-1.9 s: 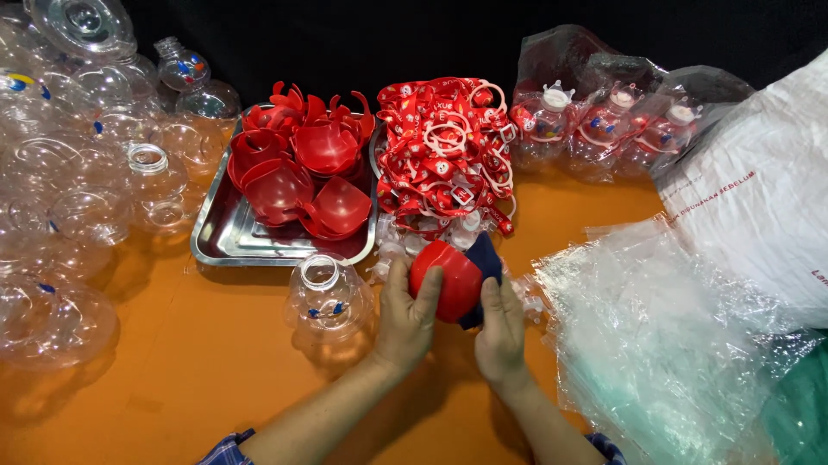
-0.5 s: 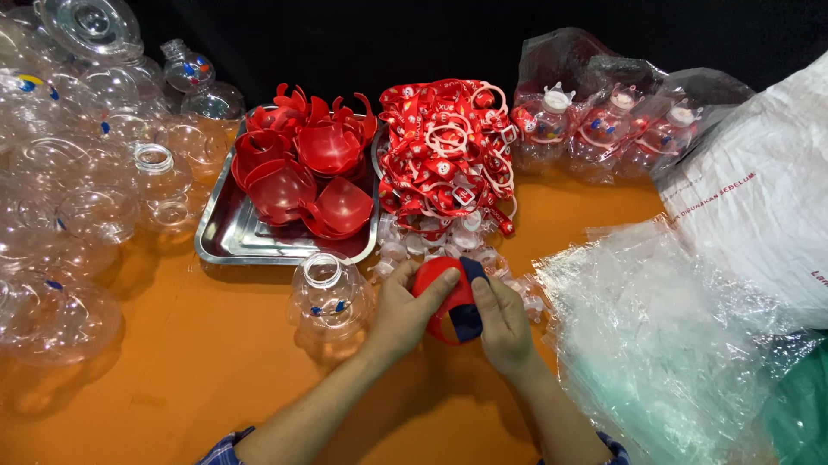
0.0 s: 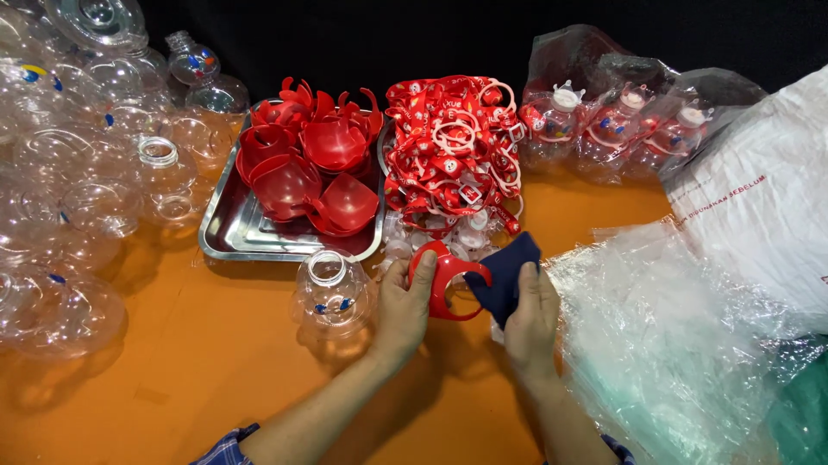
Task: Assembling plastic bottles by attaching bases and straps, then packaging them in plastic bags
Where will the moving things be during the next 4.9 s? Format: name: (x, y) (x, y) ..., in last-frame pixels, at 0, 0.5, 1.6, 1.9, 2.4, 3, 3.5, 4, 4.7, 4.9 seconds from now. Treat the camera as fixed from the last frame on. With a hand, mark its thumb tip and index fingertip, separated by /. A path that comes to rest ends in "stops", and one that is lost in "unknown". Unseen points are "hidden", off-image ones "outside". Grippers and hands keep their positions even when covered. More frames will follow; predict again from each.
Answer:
red plastic bottle base: (446, 278) (430, 268) (458, 276) (463, 295) (465, 307) (457, 317) (451, 286) (463, 297) (453, 300) (458, 303)
dark blue cloth: (505, 275) (465, 290) (476, 264) (469, 274) (498, 303) (494, 313) (508, 287) (505, 288) (497, 292) (476, 287)
left hand: (429, 254)/(426, 272) (431, 264)/(419, 262) (462, 300)/(481, 287) (467, 319)/(465, 325) (441, 283)/(460, 300) (446, 293)/(443, 301) (436, 285)/(432, 270) (449, 299)/(440, 273) (464, 311)/(452, 273) (466, 310)/(458, 273)
right hand: (527, 259)/(497, 275) (451, 305)/(457, 295) (478, 289)/(474, 245) (474, 292)/(461, 255) (509, 278)/(497, 319) (508, 266)/(485, 297) (546, 269)/(509, 244) (516, 268)/(482, 294) (505, 278)/(482, 278) (471, 285)/(473, 268)

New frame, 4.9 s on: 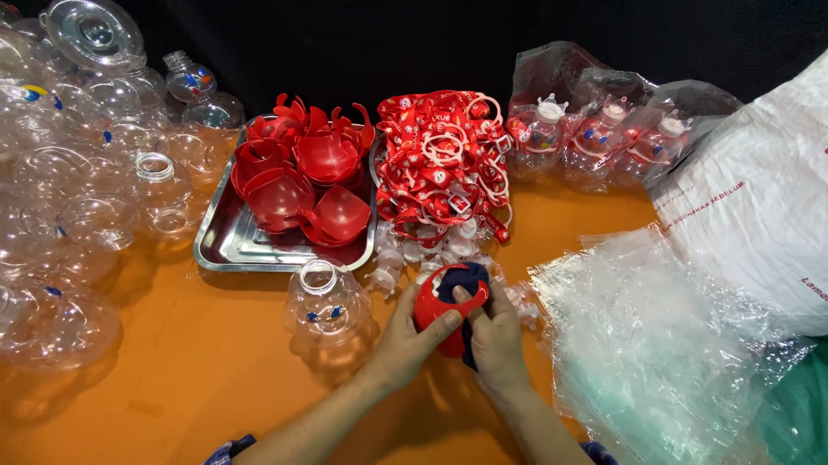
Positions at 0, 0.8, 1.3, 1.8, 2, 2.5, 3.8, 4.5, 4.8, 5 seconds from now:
red plastic bottle base: (446, 307) (439, 315) (428, 309) (450, 294) (452, 295) (475, 297) (457, 281) (446, 275) (437, 289) (430, 288)
dark blue cloth: (464, 292) (451, 314) (450, 335) (491, 286) (498, 280) (518, 269) (481, 306) (476, 306) (457, 319) (426, 331)
left hand: (454, 314)/(446, 279) (425, 286)/(443, 295) (413, 276)/(447, 296) (429, 289)/(446, 279) (436, 294)/(456, 277) (468, 318)/(443, 289) (456, 305)/(445, 292) (446, 293)/(406, 246) (409, 284)/(435, 259) (410, 279)/(445, 270)
right hand: (459, 290)/(461, 273) (441, 311)/(436, 285) (445, 312)/(435, 293) (480, 284)/(482, 260) (491, 280)/(491, 260) (524, 267)/(506, 272) (496, 284)/(474, 270) (482, 292)/(461, 286) (459, 311)/(436, 318) (429, 323)/(428, 325)

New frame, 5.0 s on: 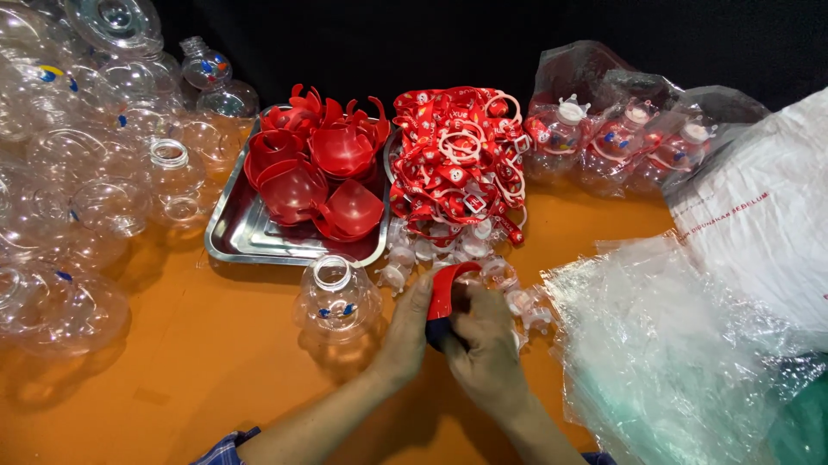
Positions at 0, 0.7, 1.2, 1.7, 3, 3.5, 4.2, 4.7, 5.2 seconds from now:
red plastic bottle base: (445, 289) (452, 309) (446, 321) (451, 305) hidden (439, 270) (442, 288) (439, 297) (436, 307)
dark blue cloth: (440, 333) (447, 315) (462, 305) (467, 307) (455, 259) (464, 262) (492, 260) (440, 265) (443, 265)
left hand: (426, 280)/(460, 271) (426, 281)/(452, 298) (435, 282)/(472, 298) (438, 283)/(475, 290) (443, 301)/(463, 282) (440, 291)/(458, 267) (433, 281)/(454, 265) (425, 283)/(440, 269) (429, 283)/(427, 277)
right hand: (443, 325)/(442, 326) (447, 324)/(439, 313) (468, 307)/(463, 302) (449, 321)/(463, 290) (464, 301)/(446, 257) (440, 301)/(465, 247) (497, 264)/(506, 245) (444, 307)/(454, 302) (472, 299)/(475, 290)

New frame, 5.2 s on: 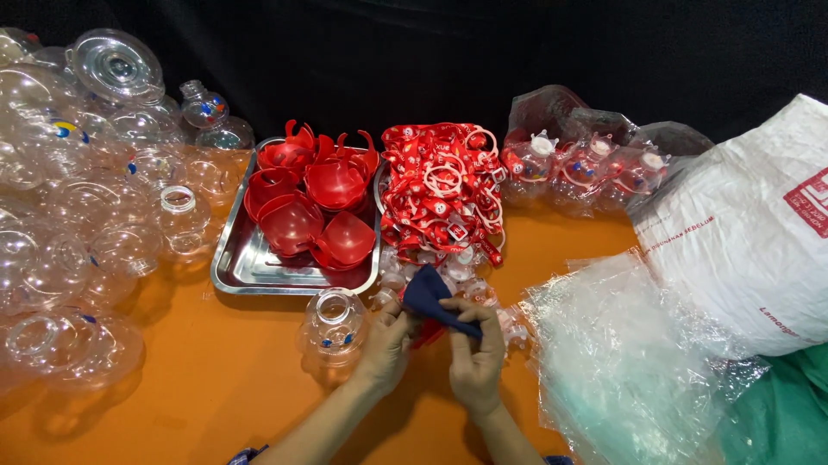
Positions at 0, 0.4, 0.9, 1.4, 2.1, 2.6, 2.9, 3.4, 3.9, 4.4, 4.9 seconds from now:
red plastic bottle base: (426, 331) (415, 309) (418, 309) (430, 312) (437, 320) (439, 324) (431, 290) (428, 315) (439, 333) (427, 302) (441, 327)
dark blue cloth: (432, 298) (441, 305) (437, 308) (441, 305) (449, 299) (455, 300) (441, 314) (453, 306) (463, 311) (446, 304) (467, 300)
left hand: (419, 310)/(418, 304) (424, 322)/(426, 299) (423, 322)/(427, 310) (438, 331)/(449, 315) (436, 334)/(450, 321) (435, 329)/(445, 339) (405, 305)/(422, 303) (404, 302)/(419, 294) (436, 337)/(448, 328) (425, 320)/(436, 295) (431, 331)/(448, 321)
right hand: (457, 328)/(460, 322) (456, 317)/(466, 293) (457, 324)/(449, 304) (449, 324)/(445, 282) (459, 317)/(444, 282) (465, 319)/(459, 289) (412, 354)/(405, 324) (457, 325)/(458, 287) (463, 312)/(454, 295) (443, 331)/(443, 290) (476, 309)/(461, 295)

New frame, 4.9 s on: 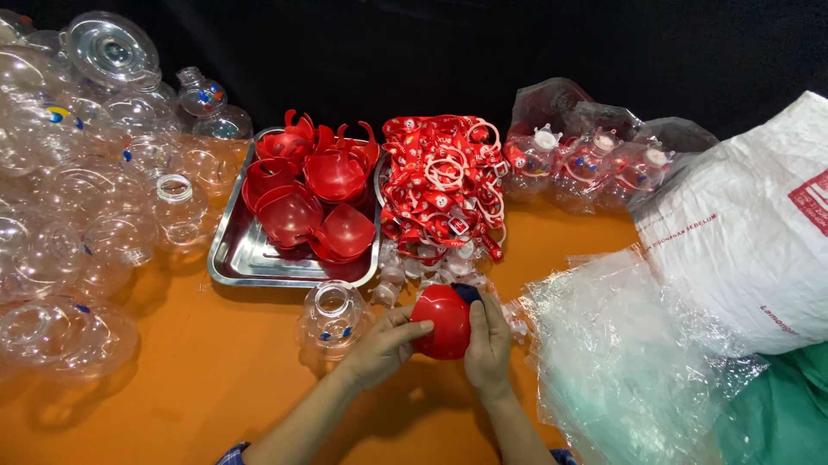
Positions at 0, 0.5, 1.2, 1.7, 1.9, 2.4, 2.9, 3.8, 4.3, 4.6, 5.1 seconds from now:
red plastic bottle base: (441, 322) (425, 282) (431, 304) (427, 303) (421, 285) (449, 326) (426, 297) (439, 311) (438, 314) (436, 311) (427, 324)
dark blue cloth: (467, 294) (433, 302) (461, 307) (450, 299) (437, 306) (482, 313) (426, 330) (447, 337) (440, 328) (430, 338) (428, 340)
left hand: (431, 326)/(448, 316) (420, 314)/(433, 293) (417, 313)/(432, 291) (422, 307)/(439, 285) (424, 312)/(440, 295) (445, 328)/(448, 331) (409, 301)/(429, 287) (430, 314)/(445, 303) (429, 314)/(444, 318) (423, 308)/(441, 305) (422, 307)/(443, 317)
right hand: (477, 304)/(461, 290) (422, 341)/(418, 297) (459, 318)/(450, 302) (457, 318)/(463, 284) (411, 337)/(406, 302) (473, 308)/(469, 322) (420, 335)/(408, 322) (444, 309)/(451, 300) (440, 313)/(448, 314) (435, 330)/(431, 312) (431, 323)/(428, 311)

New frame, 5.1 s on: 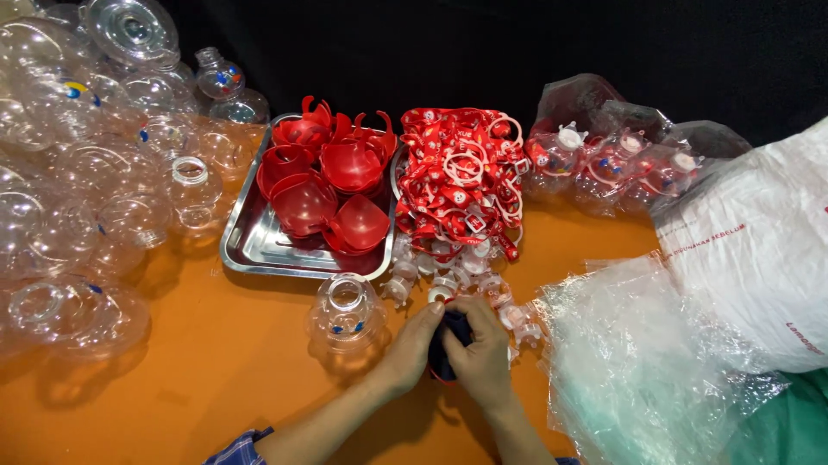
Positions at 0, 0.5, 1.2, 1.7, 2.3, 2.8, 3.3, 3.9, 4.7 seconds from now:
red plastic bottle base: (442, 323) (433, 313) (462, 343) (443, 333) (420, 365) (421, 383) (406, 346) (385, 332) (391, 339)
dark blue cloth: (448, 342) (464, 331) (444, 321) (429, 314) (453, 328) stops
clear round plastic bottle: (347, 318) (347, 318) (347, 318) (343, 313) (362, 330) (386, 364) (375, 342) (384, 327) (389, 329)
left hand: (438, 305)/(457, 316) (445, 331)/(430, 277) (473, 378)/(470, 304) (375, 324)/(307, 278) (376, 360)/(354, 293) (398, 398)/(388, 306) (383, 359)/(341, 314) (389, 364)/(376, 304) (394, 371)/(380, 309)
right hand: (446, 322)/(444, 310) (461, 311)/(466, 307) (476, 319)/(470, 295) (481, 333)/(471, 306) (435, 340)/(436, 342) (421, 346)/(423, 351) (397, 390)/(415, 318) (395, 383)/(405, 309) (379, 391)/(409, 309)

